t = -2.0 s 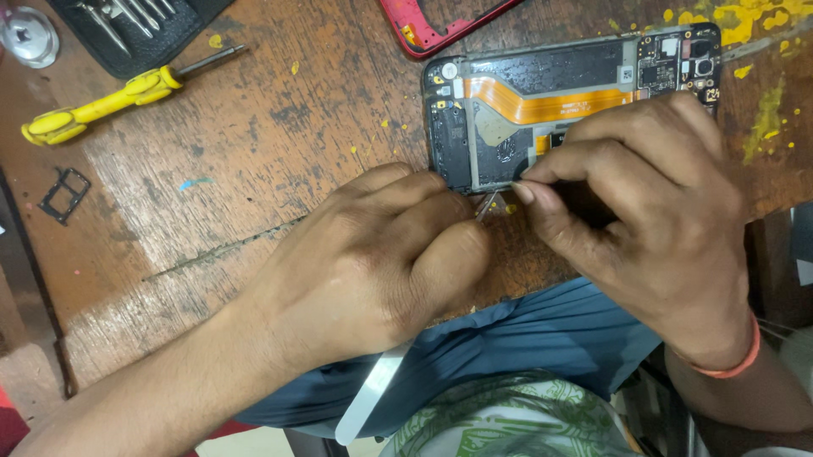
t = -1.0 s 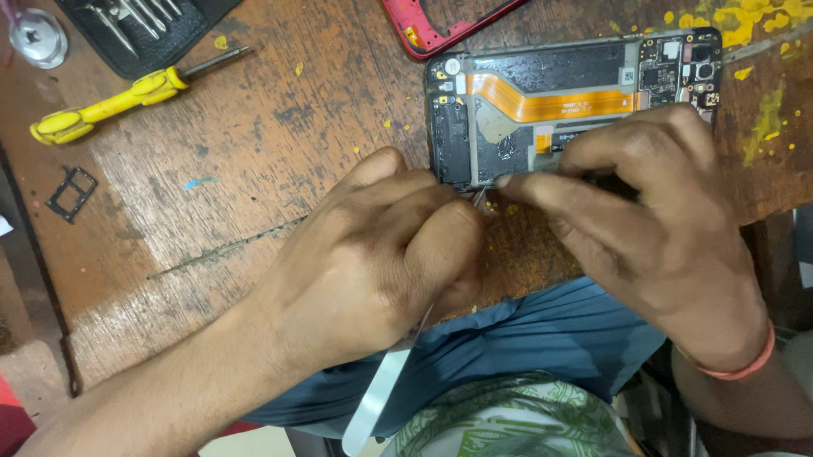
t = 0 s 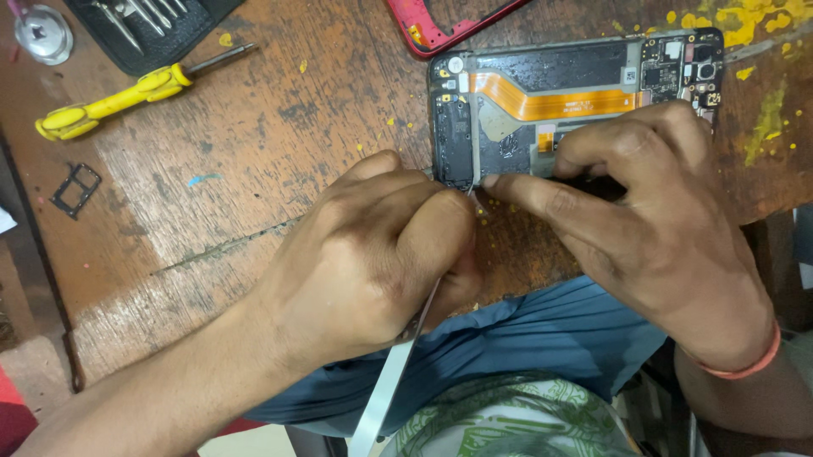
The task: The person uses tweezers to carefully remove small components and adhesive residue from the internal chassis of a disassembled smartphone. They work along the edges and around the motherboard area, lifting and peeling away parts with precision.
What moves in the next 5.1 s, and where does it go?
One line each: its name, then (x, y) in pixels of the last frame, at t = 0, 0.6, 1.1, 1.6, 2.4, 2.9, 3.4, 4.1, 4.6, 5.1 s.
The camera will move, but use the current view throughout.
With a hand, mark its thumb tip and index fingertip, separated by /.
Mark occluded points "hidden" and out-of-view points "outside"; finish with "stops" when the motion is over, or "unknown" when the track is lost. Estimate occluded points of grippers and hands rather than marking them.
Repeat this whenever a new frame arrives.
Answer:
metal tweezers: (412, 330) (402, 327) (405, 327) (410, 324) (353, 298) (403, 315) (386, 319) (435, 320) (432, 317) (433, 311)
left hand: (458, 267)/(427, 266) (446, 252)/(435, 251) (455, 272)/(430, 259) (457, 255)/(434, 250) (431, 217)/(413, 222) (453, 250)/(431, 236) (441, 228)/(431, 233) (493, 256)/(480, 248) (491, 257)/(479, 244) (484, 258)/(474, 248)
right hand: (527, 204)/(506, 190) (539, 202)/(504, 190) (545, 201)/(502, 191) (535, 201)/(518, 170) (536, 219)/(487, 204) (554, 219)/(487, 189) (541, 214)/(506, 169) (568, 203)/(577, 178) (560, 197)/(574, 179) (558, 195)/(575, 174)

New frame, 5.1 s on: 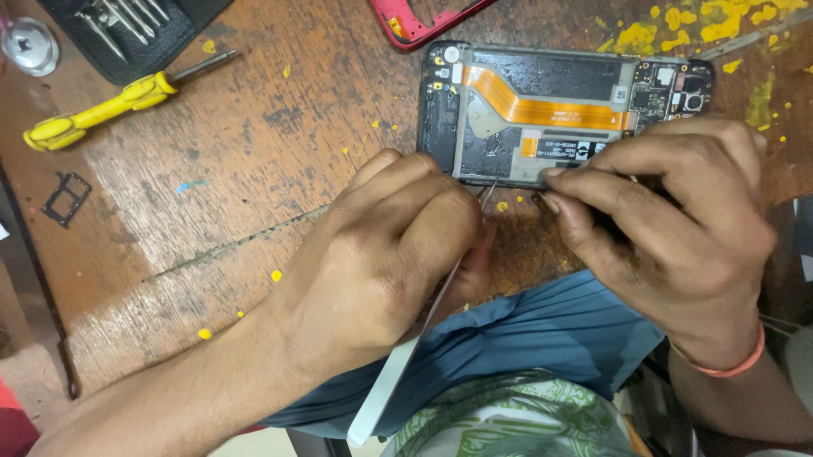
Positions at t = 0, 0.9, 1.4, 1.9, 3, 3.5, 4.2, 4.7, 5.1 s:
opened smartphone chassis with orange ribbon cable: (565, 121) (571, 123) (572, 127) (573, 125) (541, 119) (506, 114) (485, 112) (475, 116) (476, 116)
left hand: (473, 263)/(461, 255) (484, 241)/(470, 237) (478, 249)/(471, 246) (483, 259)/(474, 250) (472, 256)/(461, 253) (468, 247)/(457, 249) (476, 258)/(465, 253) (470, 258)/(465, 253) (480, 268)/(468, 259)
right hand: (547, 196)/(562, 175) (527, 189)/(562, 185) (521, 196)/(562, 189) (523, 198)/(561, 188) (584, 215)/(587, 180) (552, 213)/(552, 185) (526, 211)/(527, 175) (562, 242)/(552, 172) (558, 241)/(537, 196)

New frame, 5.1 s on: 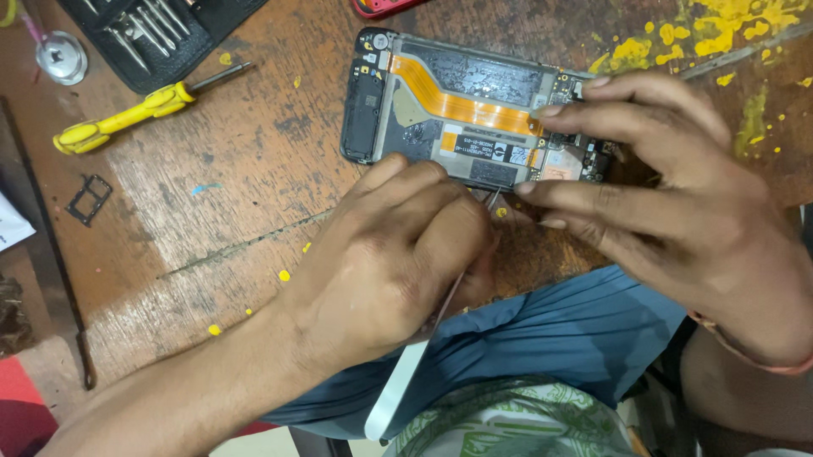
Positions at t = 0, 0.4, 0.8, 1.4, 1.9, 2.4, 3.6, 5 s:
metal tweezers: (432, 320) (432, 316) (428, 313) (451, 273) (470, 268) (452, 272) (453, 278) (455, 284)
opened smartphone chassis with orange ribbon cable: (478, 118) (475, 117) (475, 128) (460, 140) (458, 142) (456, 140) (446, 144) (444, 144)
left hand: (479, 261)/(467, 250) (481, 262)/(476, 248) (479, 267)/(472, 243) (507, 230)/(496, 203) (482, 220)/(471, 213) (479, 223)/(504, 194) (488, 234)/(518, 198) (487, 244)/(528, 196)
right hand: (555, 240)/(535, 196) (551, 236)/(538, 198) (552, 235)/(546, 192) (539, 233)/(544, 185) (558, 219)/(576, 195) (564, 214)/(581, 193) (549, 233)/(551, 215) (552, 201)/(576, 180)

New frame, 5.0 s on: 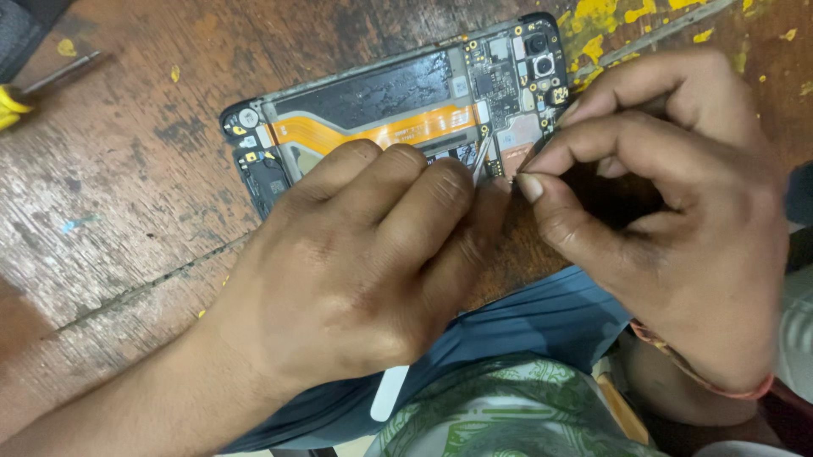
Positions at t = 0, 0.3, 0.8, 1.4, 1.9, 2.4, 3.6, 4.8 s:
left hand: (458, 236)/(499, 181) (454, 250)/(494, 183) (465, 246)/(494, 171) (463, 242)/(497, 183) (457, 257)/(478, 203) (461, 257)/(472, 213) (461, 248)/(470, 198) (459, 239)/(478, 190)
right hand: (521, 182)/(544, 158) (519, 179)/(543, 155) (537, 174)/(547, 142) (551, 194)/(524, 149) (549, 201)/(525, 153) (559, 197)/(511, 158) (547, 192)/(558, 155) (538, 185)/(572, 162)

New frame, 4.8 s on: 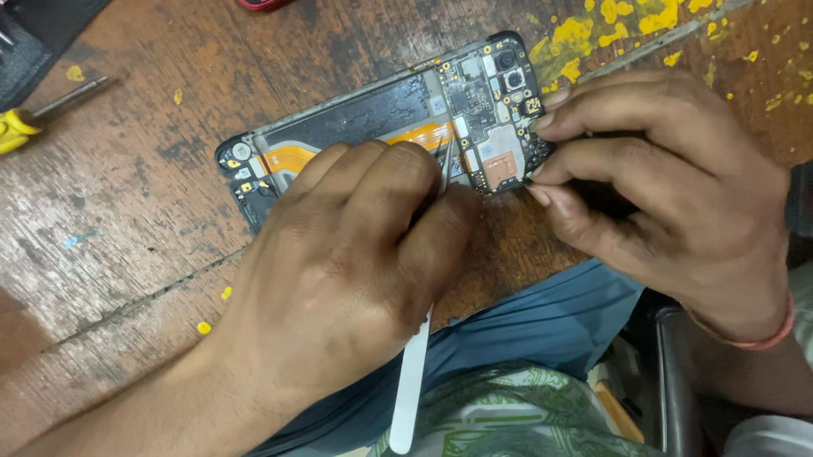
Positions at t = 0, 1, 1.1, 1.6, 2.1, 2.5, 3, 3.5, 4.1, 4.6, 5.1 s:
metal tweezers: (422, 300) (446, 302) (446, 303) (447, 303) (447, 302) (445, 300) (445, 305) (443, 309) (446, 309) (152, 370) (231, 450)
opened smartphone chassis with orange ribbon cable: (381, 143) (375, 143) (372, 146) (363, 154) (360, 156) (360, 155) (358, 157) (357, 157) (362, 157) (372, 167) (386, 151)
left hand: (446, 249)/(463, 202) (461, 250)/(446, 244) (458, 248)/(443, 242) (467, 243)/(439, 235) (462, 240)/(439, 224) (460, 236)/(441, 213) (466, 245)/(445, 226) (462, 238)/(449, 212) (475, 249)/(450, 228) (321, 263)/(301, 195) (273, 382)/(254, 338)
right hand: (522, 195)/(554, 173) (528, 206)/(541, 174) (526, 211)/(543, 181) (515, 207)/(534, 169) (525, 225)/(529, 175) (548, 216)/(520, 176) (503, 221)/(516, 170) (530, 209)/(529, 164) (520, 207)/(533, 180) (514, 196)/(524, 175) (517, 183)/(523, 166)

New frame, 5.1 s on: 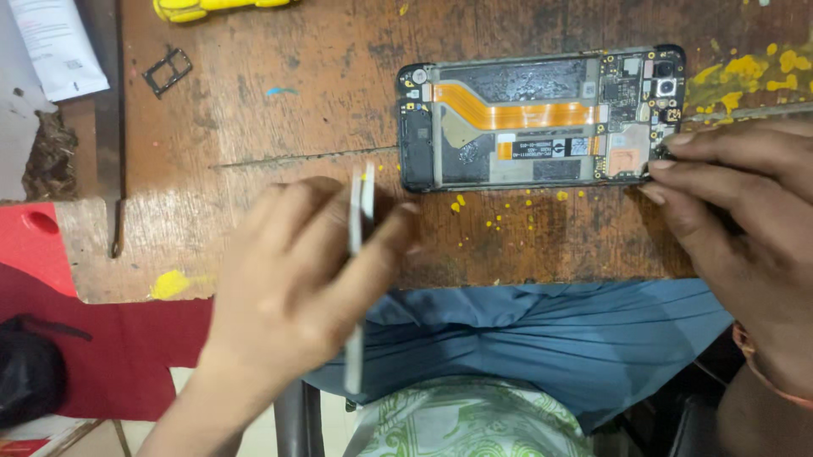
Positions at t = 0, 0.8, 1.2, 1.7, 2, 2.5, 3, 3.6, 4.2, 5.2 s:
metal tweezers: (358, 279) (484, 224) (485, 224) (505, 226) (512, 219) (520, 222) (520, 224) (521, 236) (521, 237) (468, 216)
opened smartphone chassis with orange ribbon cable: (540, 121) (530, 103) (530, 105) (526, 106) (520, 106) (521, 111) (516, 113) (505, 124) (503, 123) (513, 81)
left hand: (401, 249)/(410, 205) (495, 217)/(549, 157) (493, 223)/(564, 152) (504, 226)/(578, 160) (513, 220)/(590, 154) (512, 218)/(602, 152) (521, 221)/(613, 152) (533, 232)/(606, 166) (532, 231)/(613, 163) (475, 197)/(562, 167)
right hand: (650, 188)/(665, 171) (640, 171)/(668, 142) (638, 177)/(658, 140) (639, 172)/(665, 140) (631, 170)/(664, 127) (635, 172)/(672, 122) (630, 175)/(667, 132) (641, 168)/(659, 144) (636, 165)/(675, 143) (609, 222)/(631, 147)

